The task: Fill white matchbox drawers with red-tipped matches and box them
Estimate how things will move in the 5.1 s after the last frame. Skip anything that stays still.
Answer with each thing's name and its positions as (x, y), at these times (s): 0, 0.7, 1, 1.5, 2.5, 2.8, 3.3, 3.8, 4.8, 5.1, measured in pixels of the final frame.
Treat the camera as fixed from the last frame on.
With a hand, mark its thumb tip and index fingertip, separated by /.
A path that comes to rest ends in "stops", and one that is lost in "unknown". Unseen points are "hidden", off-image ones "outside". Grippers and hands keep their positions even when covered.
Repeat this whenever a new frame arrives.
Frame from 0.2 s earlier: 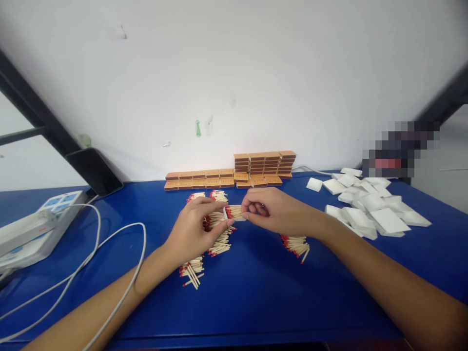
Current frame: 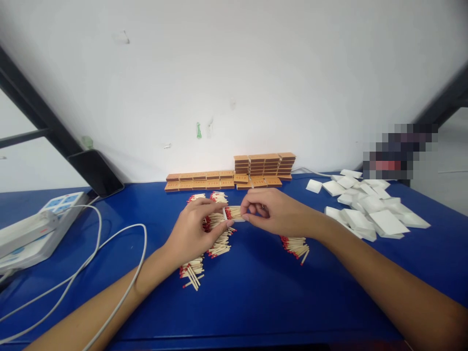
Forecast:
white matchbox drawer: (234, 214) (234, 215) (235, 216) (234, 217) (237, 216) (236, 213) (231, 206) (228, 202) (224, 197) (225, 197)
orange matchbox sleeve: (273, 181) (273, 181) (273, 181) (273, 181) (273, 181) (273, 181) (272, 180) (266, 171) (240, 189) (240, 189)
left hand: (232, 221)/(230, 207) (234, 223)/(231, 207) (234, 224)/(232, 207) (233, 225)/(232, 208) (234, 224)/(232, 206) (233, 222)/(232, 205) (227, 213)/(225, 199) (224, 210)/(220, 198) stops
right hand: (246, 216)/(247, 219) (241, 215)/(245, 217) (241, 214)/(246, 217) (237, 215)/(244, 216) (240, 210)/(243, 210) (244, 198)/(246, 202) (276, 180)/(286, 187) (268, 169)/(273, 177) (241, 187)/(242, 179) (240, 187)/(244, 183)

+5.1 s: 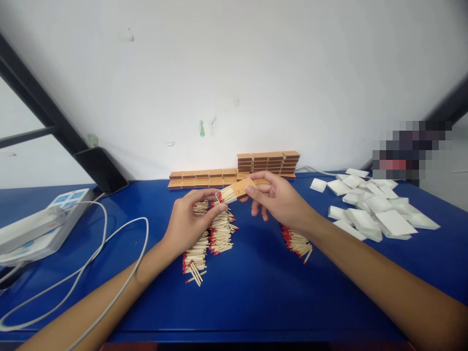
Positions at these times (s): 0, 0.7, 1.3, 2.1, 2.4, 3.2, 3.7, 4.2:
orange matchbox sleeve: (243, 187) (226, 206) (177, 169) (180, 171) (174, 172) stops
white matchbox drawer: (318, 185) (318, 185) (318, 185) (317, 186) (317, 186) (282, 172) (228, 205) (218, 194)
left hand: (225, 205)/(221, 193) (234, 221)/(225, 195) (174, 171)/(171, 165) (176, 162)/(181, 176) (208, 193)/(206, 195) (226, 211)/(220, 209) (241, 228)/(239, 186) (221, 202)/(220, 185)
right hand: (243, 185)/(246, 181) (230, 204)/(220, 192) (250, 184)/(248, 188) (294, 158)/(295, 165) (305, 175)/(322, 178) (279, 176)/(284, 168) (236, 210)/(232, 205) (264, 187)/(261, 189)

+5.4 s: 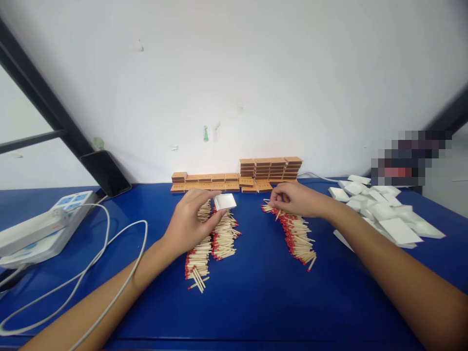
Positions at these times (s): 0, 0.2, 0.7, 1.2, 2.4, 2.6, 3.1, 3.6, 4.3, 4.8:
white matchbox drawer: (225, 202) (226, 203) (227, 207) (228, 209) (237, 219) stops
small bunch of red-tipped matches: (269, 207) (268, 207) (262, 206) (253, 204) (239, 224) stops
left hand: (225, 211)/(225, 195) (225, 210)/(225, 195) (226, 213)/(227, 197) (227, 217)/(228, 200) (237, 229)/(240, 208) stops
right hand: (272, 205)/(276, 208) (273, 207)/(276, 210) (265, 206)/(269, 209) (254, 204)/(260, 209) (246, 216)/(248, 220) (265, 197)/(268, 202) (277, 203)/(277, 207) (277, 204)/(279, 207) (273, 199)/(277, 201) (274, 194)/(273, 196)

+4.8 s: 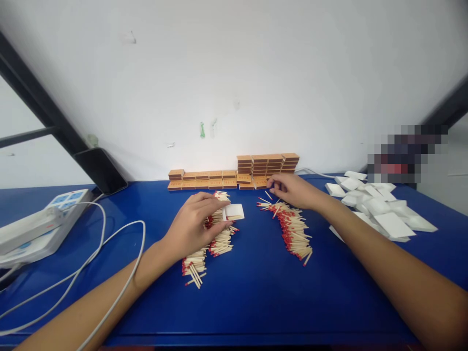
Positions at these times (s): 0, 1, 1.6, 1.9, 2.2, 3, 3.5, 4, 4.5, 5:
small bunch of red-tipped matches: hidden (264, 200) (263, 201) (263, 198) (243, 202) (234, 213) (235, 213) (234, 213) hidden hidden
small bunch of red-tipped matches: hidden hidden hidden hidden hidden (265, 204) (262, 205) (252, 203) (236, 210) hidden
right hand: (270, 189)/(269, 192) (265, 199)/(269, 202) (264, 197)/(267, 202) (265, 195)/(268, 199) (247, 199)/(250, 204) (267, 197)/(272, 199) (264, 201)/(267, 204) (255, 200)/(258, 204) (238, 207)/(239, 209) (272, 204)/(273, 205)

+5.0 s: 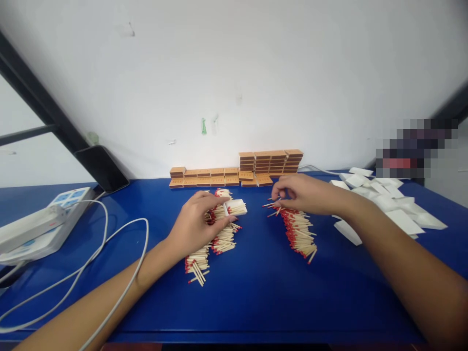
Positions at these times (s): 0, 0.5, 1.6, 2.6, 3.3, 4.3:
small bunch of red-tipped matches: hidden hidden (275, 199) (274, 201) (272, 198) (240, 207)
right hand: (276, 202)/(277, 203) (283, 212)/(282, 213) (273, 199)/(280, 202) (275, 200)/(277, 202) (269, 198)/(277, 204) (249, 200)/(250, 200)

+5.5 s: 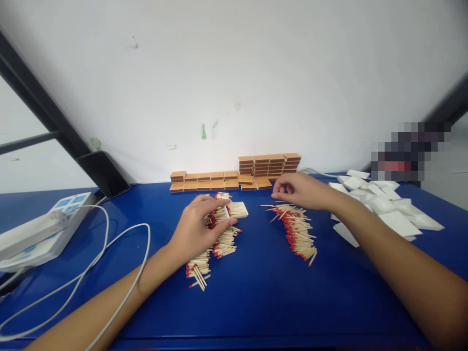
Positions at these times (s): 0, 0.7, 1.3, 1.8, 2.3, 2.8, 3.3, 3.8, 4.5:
small bunch of red-tipped matches: hidden hidden (268, 205) (268, 205) (266, 206) (264, 204) (263, 203) (259, 204) (239, 209)
right hand: (273, 196)/(277, 198) (274, 201)/(274, 204) (286, 203)/(287, 204) (272, 198)/(277, 203) (263, 204)/(268, 207) (264, 201)/(269, 205) (261, 203)/(266, 204) (258, 202)/(264, 206) (245, 206)/(247, 211)

